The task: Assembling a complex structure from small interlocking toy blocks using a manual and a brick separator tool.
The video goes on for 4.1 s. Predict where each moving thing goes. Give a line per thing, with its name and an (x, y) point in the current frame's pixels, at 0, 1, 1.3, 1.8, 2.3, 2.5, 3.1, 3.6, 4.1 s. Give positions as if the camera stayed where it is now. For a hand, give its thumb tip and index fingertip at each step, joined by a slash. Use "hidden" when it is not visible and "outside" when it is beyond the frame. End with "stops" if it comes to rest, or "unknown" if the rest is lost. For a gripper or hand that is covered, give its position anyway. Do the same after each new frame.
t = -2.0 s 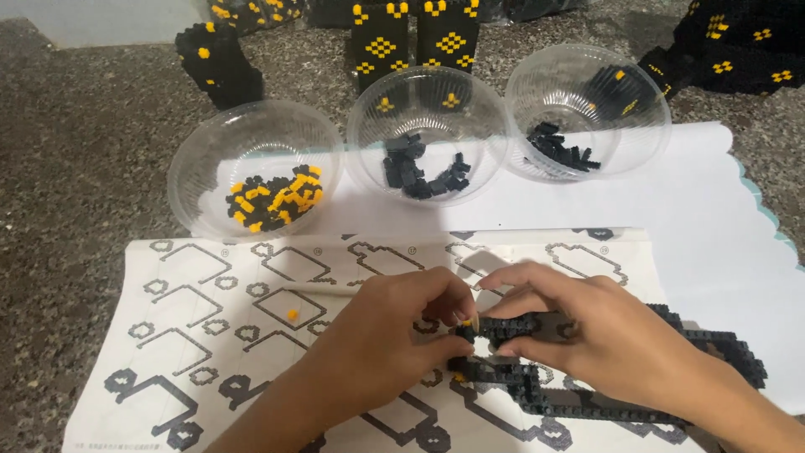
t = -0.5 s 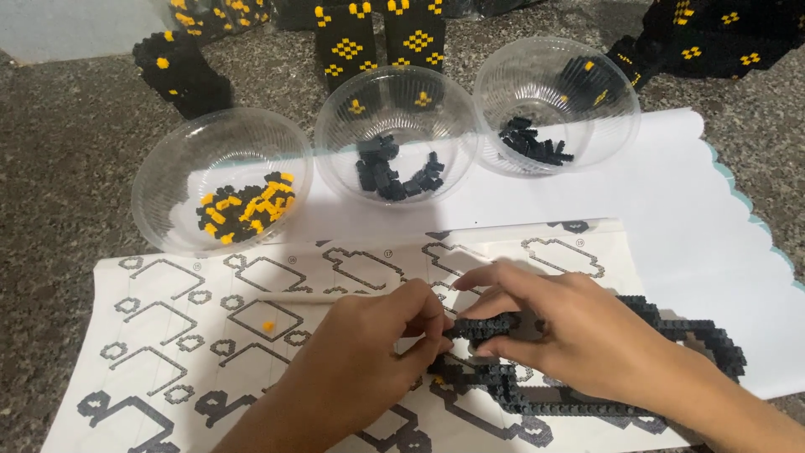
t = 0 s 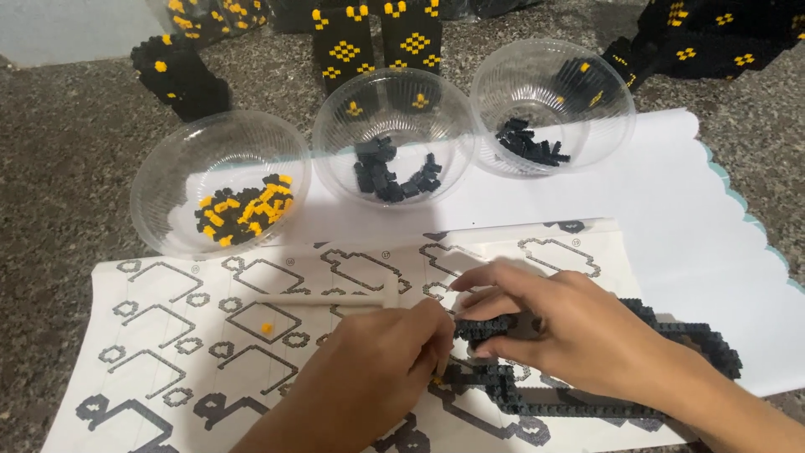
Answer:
long black block frame assembly: (579, 360) (564, 369) stops
small white plastic mallet tool: (352, 299) (428, 310) (414, 317) (421, 325) (423, 320) (425, 322) (428, 330) (427, 337) (382, 282)
left hand: (429, 342)/(433, 355) (402, 315)/(416, 313) (394, 317)/(402, 316) (401, 322)/(413, 320) (401, 318)/(410, 316) (402, 323)/(413, 314) (404, 328)/(418, 319) (410, 333)/(420, 327) (367, 284)/(372, 274)

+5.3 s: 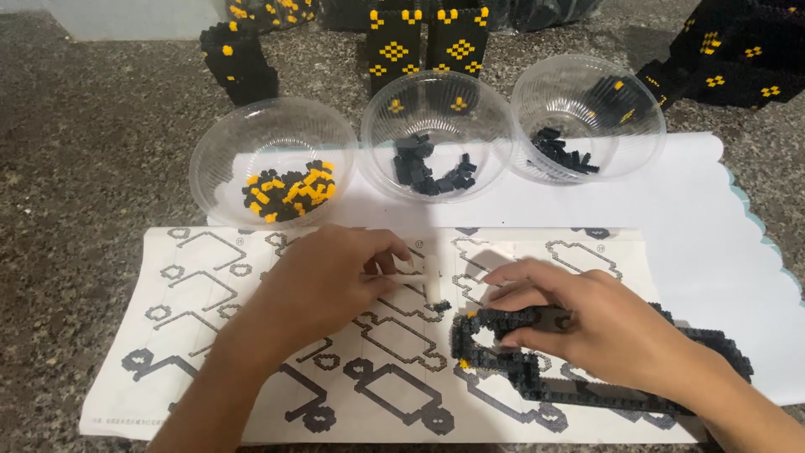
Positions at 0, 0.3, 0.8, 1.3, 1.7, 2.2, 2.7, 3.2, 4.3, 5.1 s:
long black block frame assembly: (587, 360) (587, 360) (588, 360) (592, 359) (600, 357) (597, 348) (603, 356) (617, 332) (548, 333) (552, 335)
small white plastic mallet tool: (409, 279) (410, 282) (361, 289) stops
small black block: hidden hidden hidden hidden hidden hidden hidden (463, 209) (509, 243) (520, 248)
left hand: (394, 284)/(405, 264) (395, 286)/(405, 267) (398, 287)/(411, 268) (410, 275)/(421, 256) (444, 133)/(461, 142) (477, 98)/(496, 107) (562, 140)/(579, 149) (459, 220)/(475, 194) (503, 246)/(517, 232) (509, 252)/(516, 229)
right hand: (508, 345)/(488, 290) (506, 344)/(487, 289) (507, 343)/(488, 291) (502, 342)/(488, 291) (502, 343)/(490, 288) (508, 342)/(488, 291) (508, 341)/(490, 286) (540, 295)/(530, 256) (527, 270)/(527, 239) (539, 256)/(518, 234)

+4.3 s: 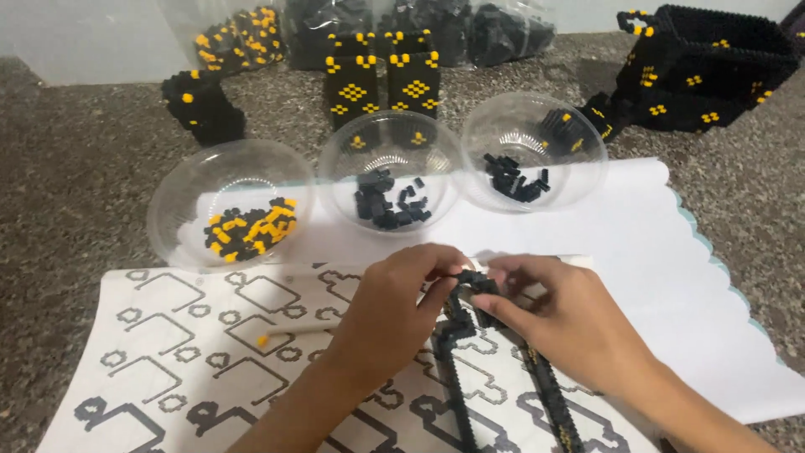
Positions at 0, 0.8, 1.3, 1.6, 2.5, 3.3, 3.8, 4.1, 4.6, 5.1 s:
long black block frame assembly: (497, 365) (501, 366) (503, 369) (502, 371) (500, 373) (500, 373) (502, 375) (503, 378) (501, 375) (502, 385)
small white plastic mallet tool: (314, 327) (314, 327) (314, 327) (314, 327) (314, 327) (314, 327) (314, 327) (314, 327) (369, 317) (402, 268)
small black block: (455, 277) (469, 280) (470, 281) (471, 282) (469, 284) (470, 283) (470, 285) (471, 286) hidden hidden
left hand: (450, 279)/(461, 266) (458, 284)/(464, 261) (459, 283)/(464, 261) (459, 286)/(465, 260) (448, 285)/(462, 271) (452, 281)/(464, 273) (453, 272)/(469, 275) (455, 265)/(466, 268) (364, 341)/(371, 296) (397, 273)/(407, 259)
right hand: (477, 301)/(480, 269) (488, 287)/(468, 266) (488, 285)/(468, 268) (490, 289)/(468, 268) (486, 296)/(468, 268) (487, 293)/(471, 265) (489, 293)/(473, 267) (488, 293)/(471, 266) (490, 292)/(471, 262) (473, 304)/(457, 272)

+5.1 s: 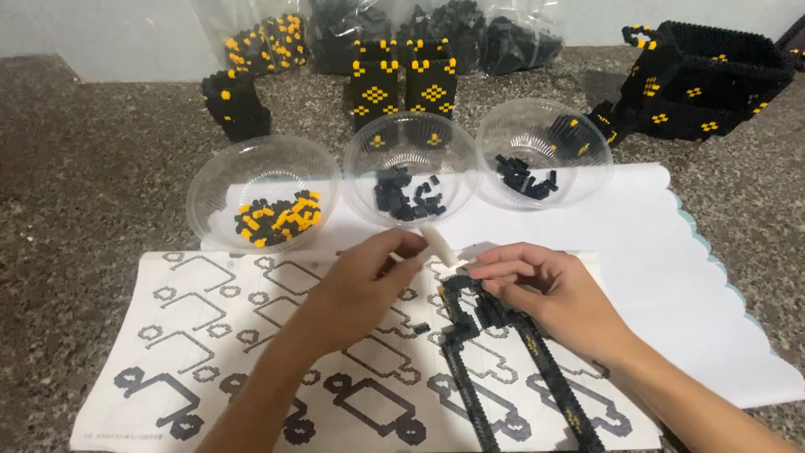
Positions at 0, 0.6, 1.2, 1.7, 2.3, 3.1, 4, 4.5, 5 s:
long black block frame assembly: (513, 365) (506, 374) (489, 345) (491, 347) (504, 362) stops
small white plastic mallet tool: (421, 254) (434, 290) (431, 289) (431, 285) (466, 295) (466, 308) (457, 291) (441, 304) (437, 299)
left hand: (419, 256)/(426, 246) (438, 314)/(432, 302) (445, 297)/(450, 289) (460, 273)/(460, 279) (453, 299)/(457, 303) (455, 310)/(465, 312) (451, 300)/(461, 292) (439, 311)/(443, 313) (440, 304)/(442, 312)
right hand: (486, 290)/(471, 261) (482, 323)/(459, 279) (483, 333)/(463, 292) stops

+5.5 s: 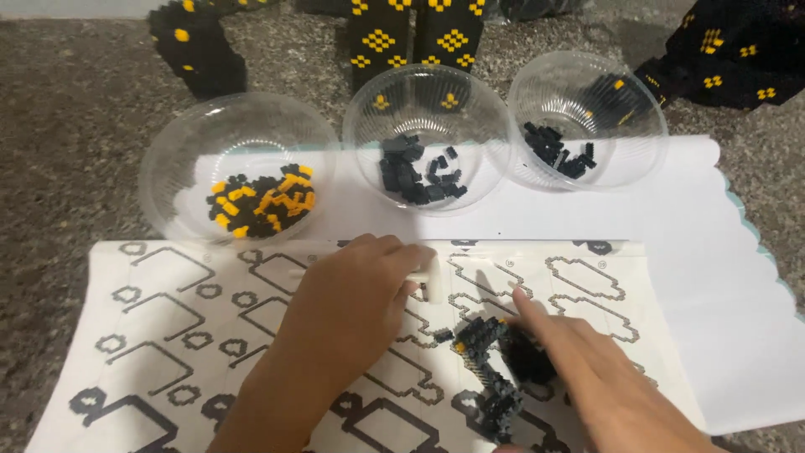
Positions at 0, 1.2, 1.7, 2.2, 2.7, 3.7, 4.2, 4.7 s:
long black block frame assembly: (516, 384) (616, 354) (613, 349) (619, 347) stops
small white plastic mallet tool: (419, 277) (383, 277) stops
small black block: (443, 335) (450, 329) (452, 265) (490, 321) (494, 329) (491, 329) (496, 329) (500, 332)
left hand: (402, 287)/(425, 262) (436, 327)/(449, 323) (457, 272)/(474, 256) (489, 322)/(509, 300) (491, 337)/(491, 324) (489, 341)/(497, 325) (500, 334)/(491, 325) (499, 337)/(499, 326)
right hand: (498, 445)/(518, 289) (554, 419)/(522, 275) (541, 413)/(516, 277) stops

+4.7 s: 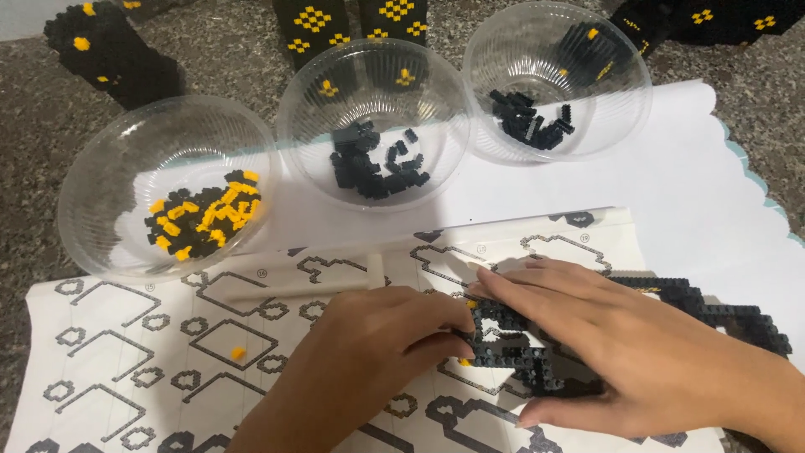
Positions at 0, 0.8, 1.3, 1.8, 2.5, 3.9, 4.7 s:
long black block frame assembly: (608, 342) (611, 343) (610, 343) (613, 343) (612, 343) (634, 347) (626, 362)
small white plastic mallet tool: (336, 287) (336, 287) (336, 287) (336, 287) (336, 287) (336, 287) (365, 284)
left hand: (466, 342)/(462, 331) (470, 343)/(464, 335) (469, 343)/(463, 335) (472, 343)/(464, 339) (467, 338)/(460, 334) (458, 302)/(478, 314) (375, 308)/(377, 250)
right hand: (524, 421)/(486, 273) (522, 423)/(486, 274) (523, 420)/(485, 277) (521, 421)/(484, 275) (521, 422)/(483, 275) (518, 424)/(485, 296) (524, 445)/(476, 279)

